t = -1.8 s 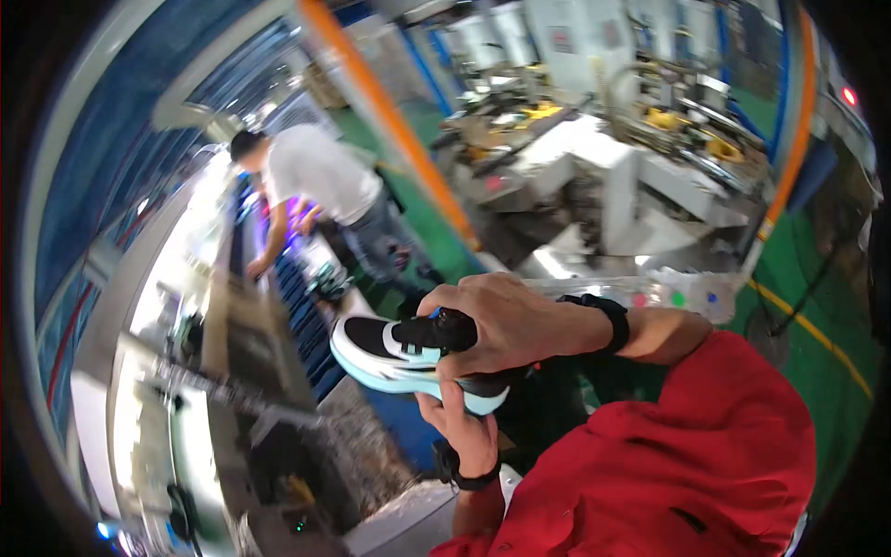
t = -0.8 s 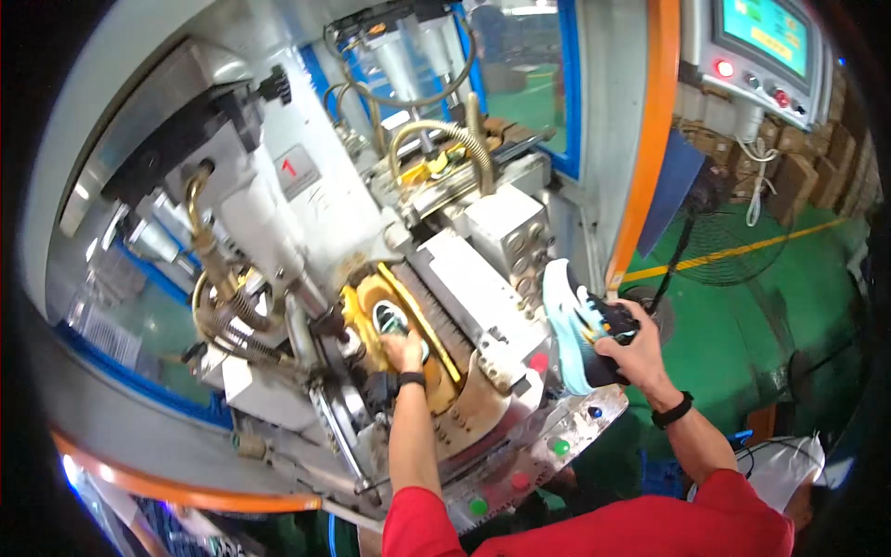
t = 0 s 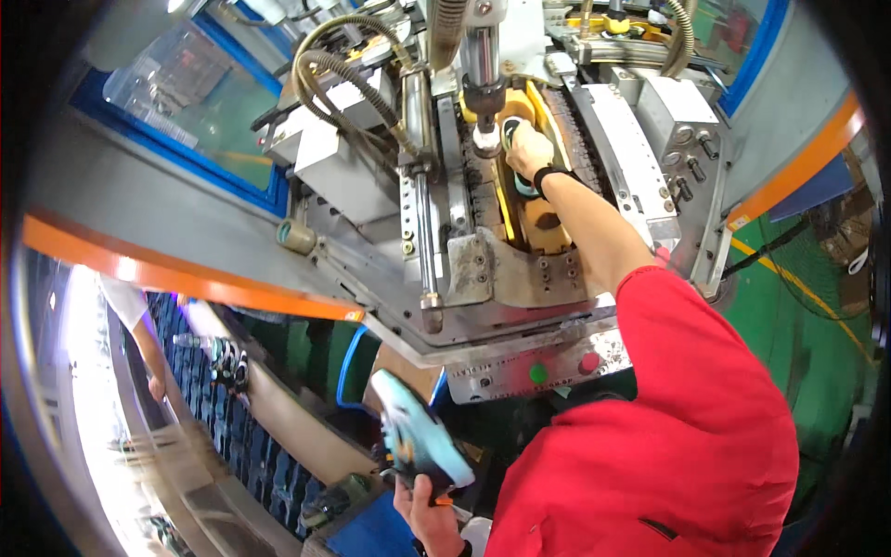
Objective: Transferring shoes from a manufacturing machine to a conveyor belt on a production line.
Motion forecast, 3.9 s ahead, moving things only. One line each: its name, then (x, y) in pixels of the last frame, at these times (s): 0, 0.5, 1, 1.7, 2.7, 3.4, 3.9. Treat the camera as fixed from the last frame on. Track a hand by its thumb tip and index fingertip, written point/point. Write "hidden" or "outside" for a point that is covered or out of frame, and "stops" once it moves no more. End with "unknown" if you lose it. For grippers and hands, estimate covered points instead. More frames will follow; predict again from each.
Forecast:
black and turquoise sneaker: (418, 436) (469, 475) (491, 487) (499, 483) (497, 482) (504, 461) (494, 472)
left hand: (426, 477)/(411, 451) (456, 504)/(467, 492) (478, 507)/(480, 492) (496, 506)/(498, 496) (521, 501)/(499, 497) (501, 480)/(502, 470) (515, 488)/(503, 482)
right hand: (519, 142)/(526, 127) (516, 367)/(513, 361) (541, 280)/(540, 266) (510, 359)/(505, 352) (510, 357)/(498, 344) (530, 346)/(531, 338) (513, 352)/(499, 337)

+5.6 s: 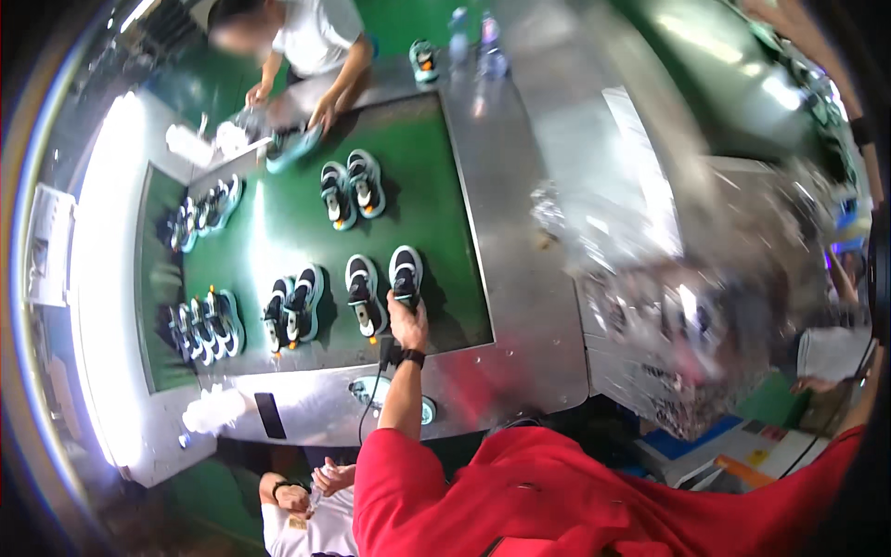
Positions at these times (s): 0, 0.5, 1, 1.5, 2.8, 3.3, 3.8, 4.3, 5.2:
black and turquoise sneaker: (405, 277) (396, 283) (394, 295) stops
black and turquoise sneaker: hidden hidden (811, 65) (699, 545) outside outside outside hidden hidden
black and turquoise sneaker: hidden hidden hidden outside outside (699, 528) (647, 525) (482, 363) hidden
left hand: (419, 304)/(394, 291) (413, 313)/(389, 303) (443, 301)/(448, 295) (711, 539)/(694, 551) outside (685, 517)/(687, 501) (621, 522)/(621, 510) (473, 364)/(467, 358) (646, 553)/(627, 554)

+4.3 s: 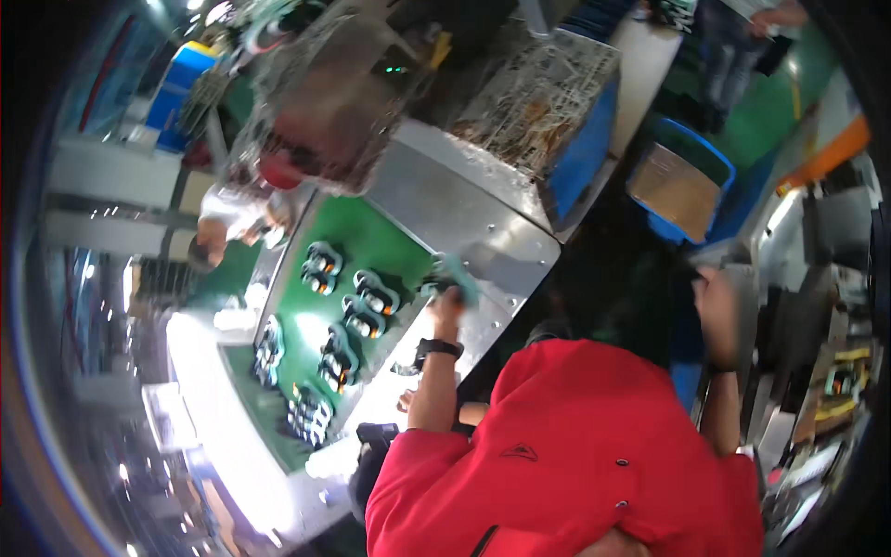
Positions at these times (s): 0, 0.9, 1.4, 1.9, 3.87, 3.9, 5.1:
black and turquoise sneaker: (450, 283) hidden hidden (391, 290) stops
black and turquoise sneaker: hidden hidden hidden hidden (800, 445) (799, 449) (836, 365)
black and turquoise sneaker: hidden hidden hidden hidden (835, 383) (835, 383) (729, 253)
left hand: (449, 289)/(447, 289) (645, 319)/(659, 342) (674, 374)/(709, 376) (576, 255)/(580, 202) (814, 391)/(818, 368) (818, 386)/(825, 361) (694, 258)/(688, 236)
right hand: (701, 282)/(702, 270) (519, 349)/(521, 343) (633, 333)/(636, 330) (653, 156)/(639, 145) (795, 462)/(800, 468) (796, 467)/(800, 475) (824, 358)/(833, 361)

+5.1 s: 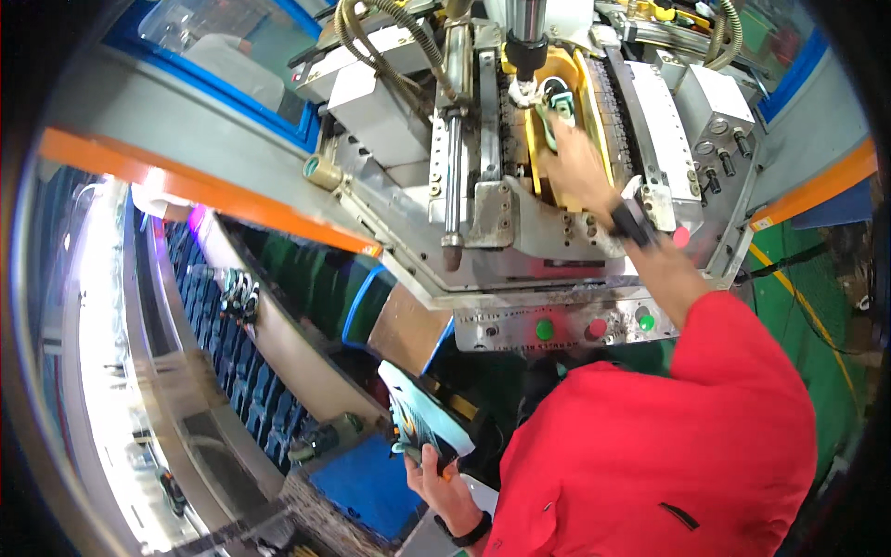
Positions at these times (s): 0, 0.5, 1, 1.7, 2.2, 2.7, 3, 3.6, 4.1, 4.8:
black and turquoise sneaker: (423, 418) (471, 472) (478, 535) outside outside stops
black and turquoise sneaker: hidden hidden hidden outside outside outside (355, 537) (728, 217) (733, 158) (596, 121)
black and turquoise sneaker: hidden hidden hidden hidden hidden hidden hidden (672, 139) (598, 109) (488, 401)
left hand: (432, 450)/(418, 438) (491, 485)/(476, 475) (484, 529)/(483, 529) outside (457, 552)/(455, 553) outside outside/(353, 522) (665, 208)/(640, 194) (605, 132)/(582, 119) (485, 441)/(462, 421)
right hand: (549, 150)/(552, 126) (527, 301)/(522, 298) (425, 457)/(428, 460) outside outside outside (348, 552)/(309, 511) (738, 234)/(737, 207) (748, 167)/(755, 152) (595, 118)/(602, 98)

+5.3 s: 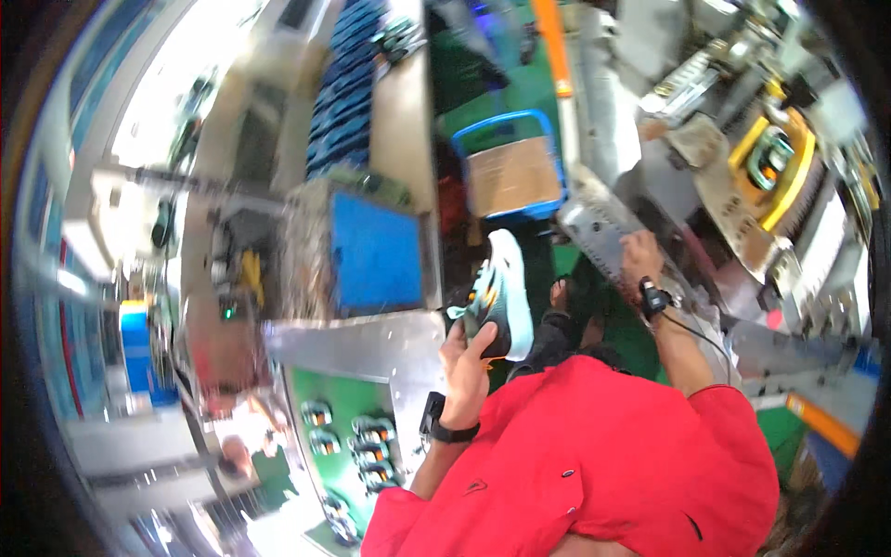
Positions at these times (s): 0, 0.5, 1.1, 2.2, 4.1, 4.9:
black and turquoise sneaker: hidden hidden hidden hidden (555, 296) (421, 418)
black and turquoise sneaker: (497, 297) (400, 393) (367, 406) (388, 438) stops
black and turquoise sneaker: hidden hidden hidden (210, 283) (764, 185) hidden
left hand: (491, 327)/(485, 309) (415, 389)/(414, 387) (389, 396)/(380, 409) (291, 352)/(300, 307) (544, 334)/(526, 303) (427, 418)/(418, 414)
right hand: (630, 248)/(628, 242) (459, 165)/(457, 156) (157, 295)/(144, 321) (214, 300)/(216, 263) (768, 182)/(780, 173) (639, 280)/(639, 270)

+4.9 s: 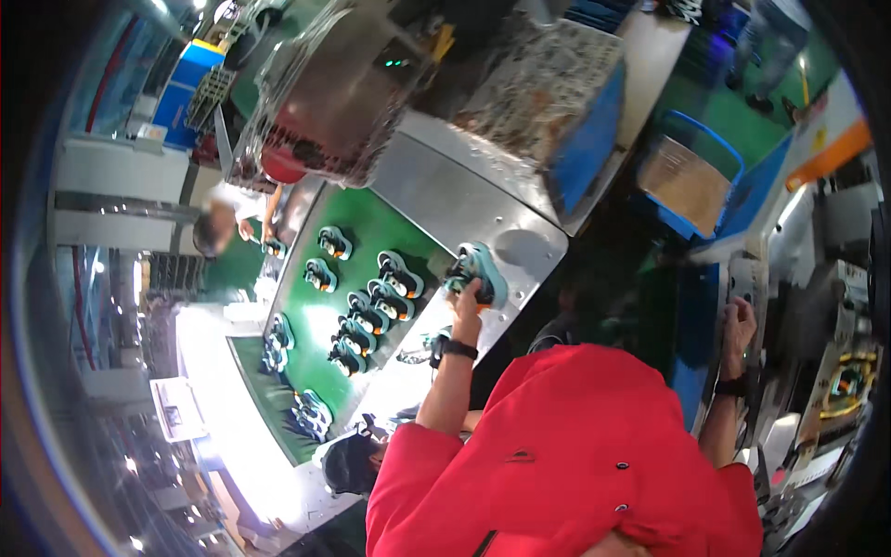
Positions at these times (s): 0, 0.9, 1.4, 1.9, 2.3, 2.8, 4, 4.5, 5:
black and turquoise sneaker: (476, 276) (390, 235) (359, 221) (359, 221) (359, 221) hidden hidden hidden hidden
black and turquoise sneaker: hidden hidden hidden hidden hidden hidden hidden (845, 408) (841, 429)
black and turquoise sneaker: hidden hidden outside outside outside outside (840, 374) (775, 527) (832, 450)
left hand: (478, 280)/(470, 271) (514, 258)/(519, 230) (656, 324)/(662, 312) (716, 367)/(679, 360) (636, 206)/(643, 138) (537, 170)/(522, 133) (826, 372)/(830, 352) (834, 402)/(846, 368) (828, 405)/(828, 399)
right hand: (736, 303)/(739, 296) (541, 243)/(536, 253) (557, 301)/(553, 280) (605, 331)/(600, 304) (647, 204)/(637, 177) outside (823, 411)/(845, 406) (768, 538)/(769, 546) unknown

